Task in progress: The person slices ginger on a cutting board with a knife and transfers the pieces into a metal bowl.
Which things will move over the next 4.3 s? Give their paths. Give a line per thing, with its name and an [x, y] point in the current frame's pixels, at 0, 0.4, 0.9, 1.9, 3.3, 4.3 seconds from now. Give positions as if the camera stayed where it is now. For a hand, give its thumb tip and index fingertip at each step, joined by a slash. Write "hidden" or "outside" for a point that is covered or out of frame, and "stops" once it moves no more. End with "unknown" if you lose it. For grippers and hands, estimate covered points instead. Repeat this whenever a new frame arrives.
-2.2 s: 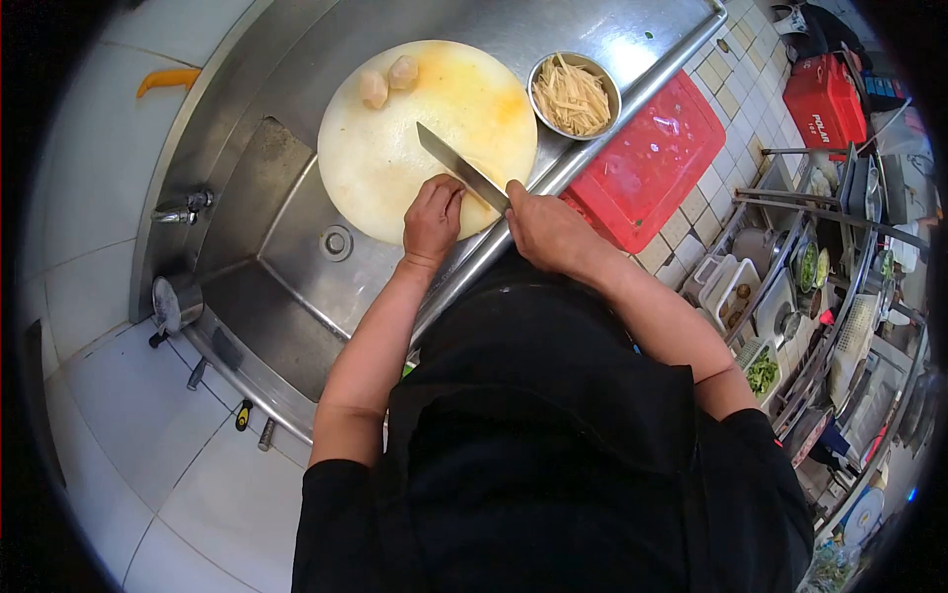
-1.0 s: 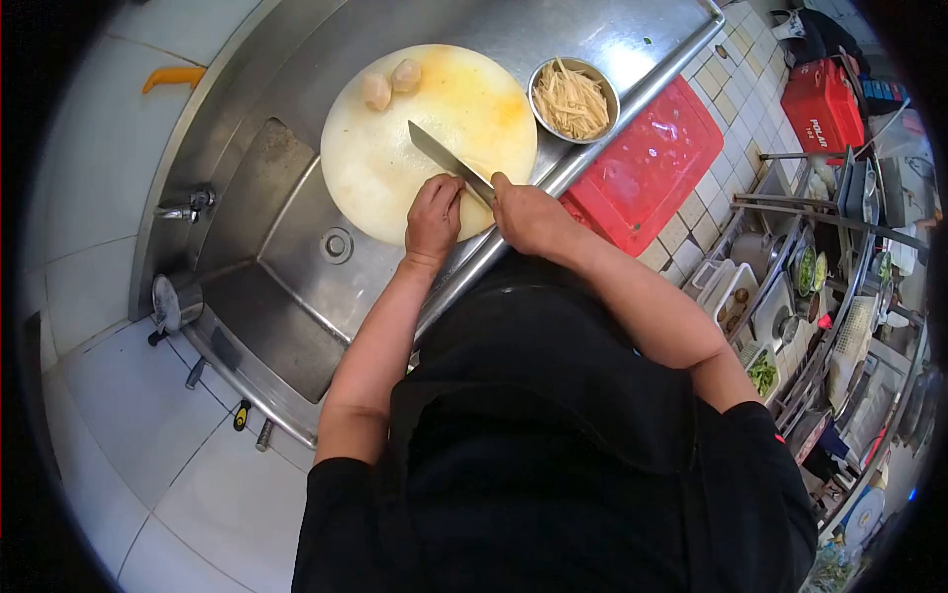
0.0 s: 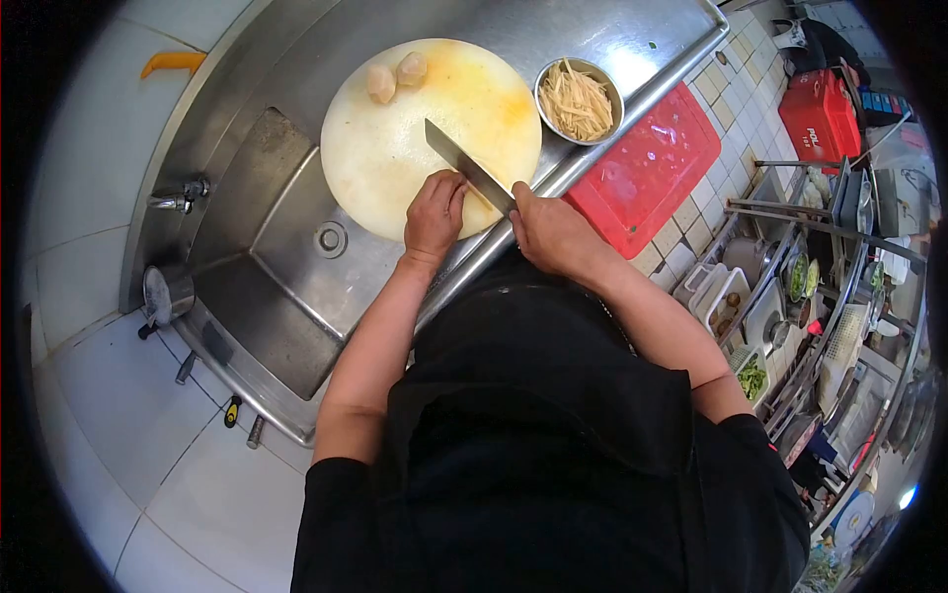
right hand: [517, 215]/[528, 205] [515, 212]/[522, 204] [504, 202]/[509, 195] [511, 198]/[522, 191] [525, 210]/[536, 206] [524, 208]/[532, 200]

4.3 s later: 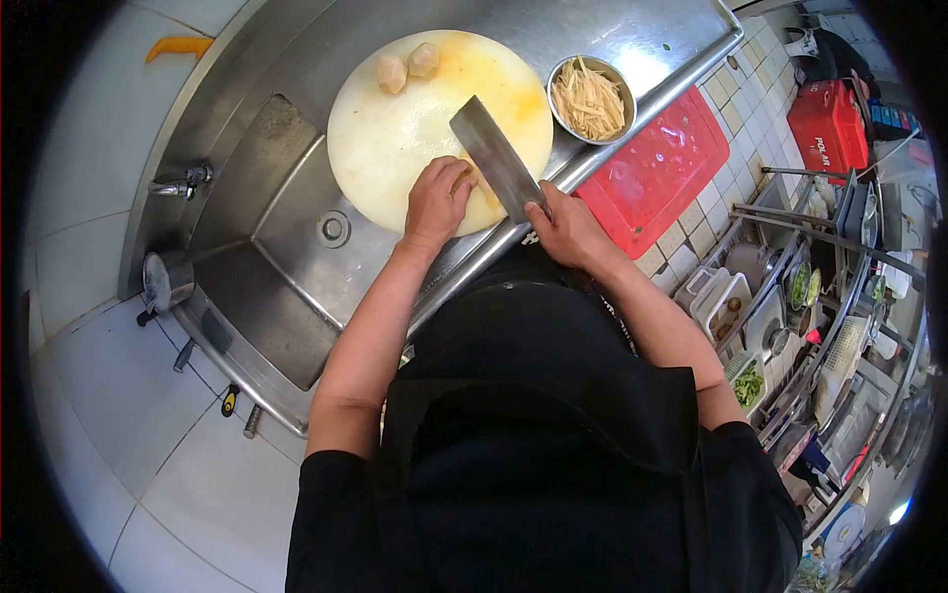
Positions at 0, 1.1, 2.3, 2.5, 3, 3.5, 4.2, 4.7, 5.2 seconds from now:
steel cleaver: [498, 160] [496, 166] [486, 161] [485, 160] [483, 161] [478, 157] [463, 132] [491, 114] [568, 171]
right hand: [532, 205]/[541, 197] [534, 208]/[540, 199] [522, 199]/[534, 197] [522, 199]/[535, 197] [522, 199]/[536, 195] [516, 195]/[527, 192] [497, 171]/[512, 167] [525, 160]/[536, 151] [586, 221]/[584, 214]

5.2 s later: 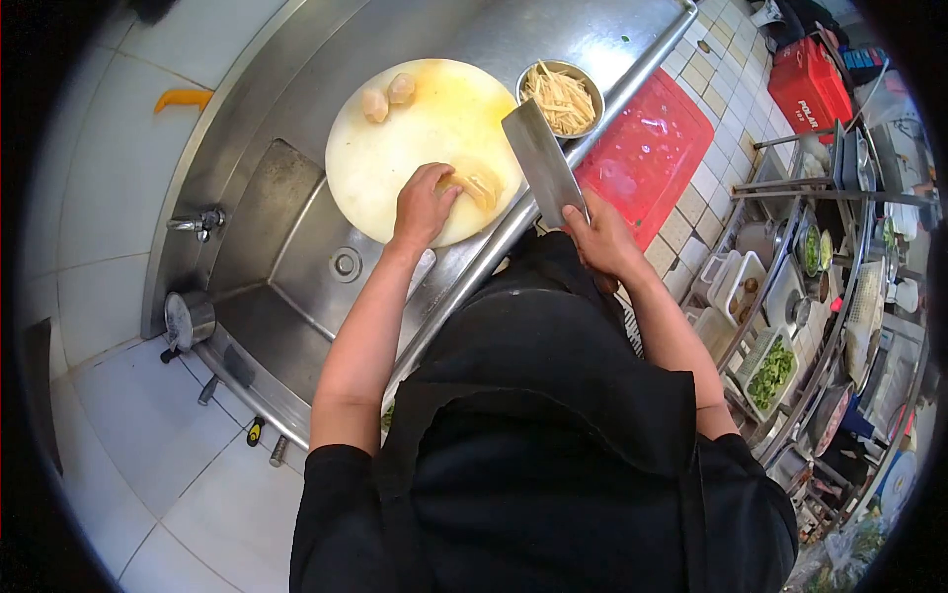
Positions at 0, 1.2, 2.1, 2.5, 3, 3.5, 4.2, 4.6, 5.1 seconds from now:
steel cleaver: [545, 166] [536, 160] [540, 155] [540, 156] [528, 156] [504, 158] [487, 162] [484, 162] [466, 152]
left hand: [460, 192]/[453, 172] [506, 193]/[471, 152] [500, 183]/[458, 150] [506, 196]/[443, 160] [473, 177]/[464, 156] [466, 189]/[465, 172] [474, 191]/[472, 183] stops
right hand: [569, 209]/[569, 205] [575, 188]/[575, 184] [576, 189]/[577, 183] [575, 192]/[576, 182] [576, 185]/[583, 181] [557, 182]/[563, 174] [547, 191]/[544, 179] [541, 192]/[538, 181] [521, 177]/[520, 166]

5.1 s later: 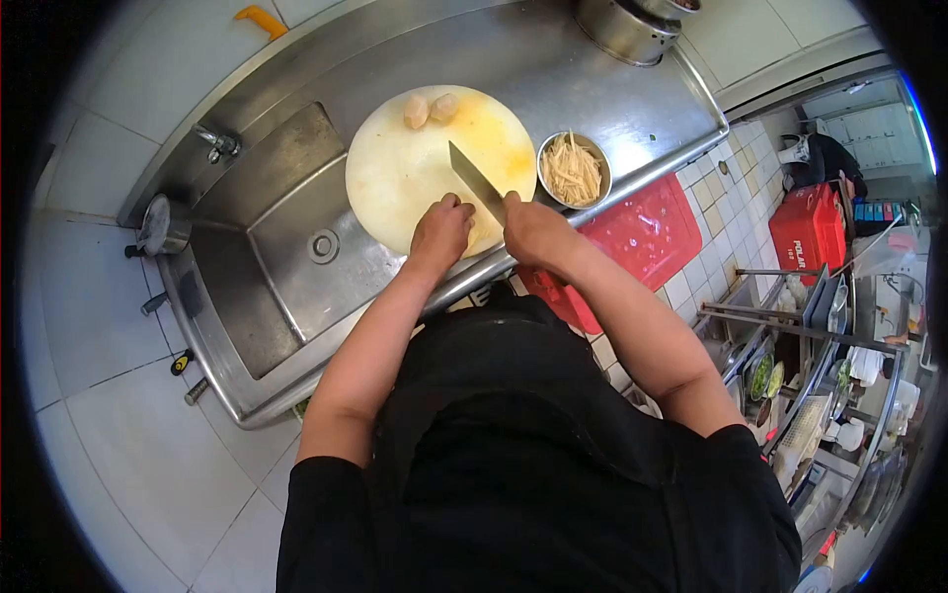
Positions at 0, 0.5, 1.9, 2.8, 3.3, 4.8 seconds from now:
steel cleaver: [478, 184] [485, 199] [471, 184] [483, 209] [476, 202] [474, 210]
right hand: [517, 224]/[520, 214] [521, 242]/[524, 234] [507, 227]/[510, 219] [517, 256]/[520, 246] [516, 251]/[520, 242] [508, 259]/[512, 249]

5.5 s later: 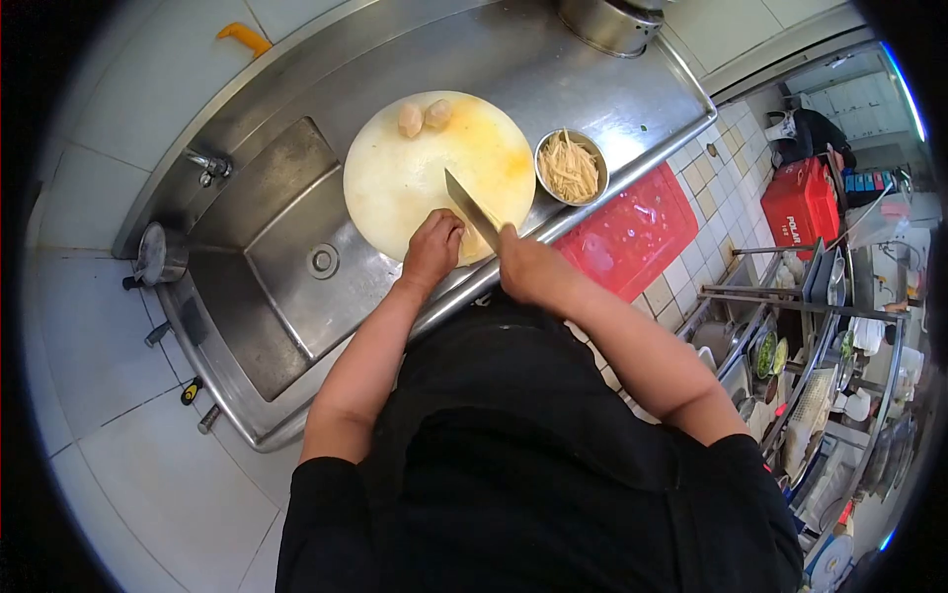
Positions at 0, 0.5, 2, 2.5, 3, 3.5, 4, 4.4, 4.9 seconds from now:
steel cleaver: [474, 212] [471, 214] [469, 215] [463, 209] [458, 198] [463, 213] [468, 221] stops
sliced ginger: [471, 239] [471, 238] [469, 238] [467, 238] [467, 236] [469, 236] [481, 219] stops
right hand: [513, 259]/[515, 246] [508, 262]/[511, 250] [505, 262]/[507, 252] [503, 256]/[505, 246] [493, 237]/[497, 226] [503, 253]/[504, 244] [505, 269]/[509, 259] stops

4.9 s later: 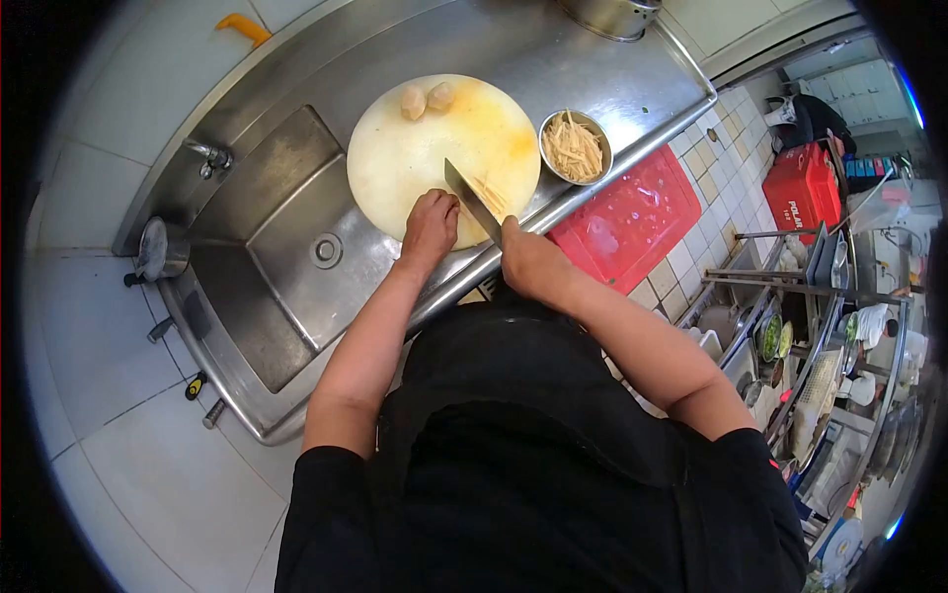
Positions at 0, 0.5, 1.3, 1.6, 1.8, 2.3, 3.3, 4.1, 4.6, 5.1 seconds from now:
steel cleaver: [474, 203] [471, 201] [475, 207] [476, 210] [467, 192] [462, 188] [468, 202] [490, 206] [494, 234] [577, 199]
left hand: [455, 209]/[456, 204] [455, 206]/[457, 199] [456, 206]/[456, 198] [456, 207]/[456, 198] [456, 205]/[457, 199] [455, 208]/[454, 202] [449, 203]/[449, 199] [484, 217]/[459, 216] [472, 188]/[453, 191] [517, 231]/[515, 178]
right hand: [512, 251]/[516, 242] [510, 247]/[513, 239] [515, 253]/[516, 243] [516, 254]/[517, 244] [506, 234]/[510, 221] [500, 225]/[503, 216] [502, 239]/[506, 229] [530, 238]/[540, 218] [551, 258]/[556, 238] [601, 252]/[610, 249]

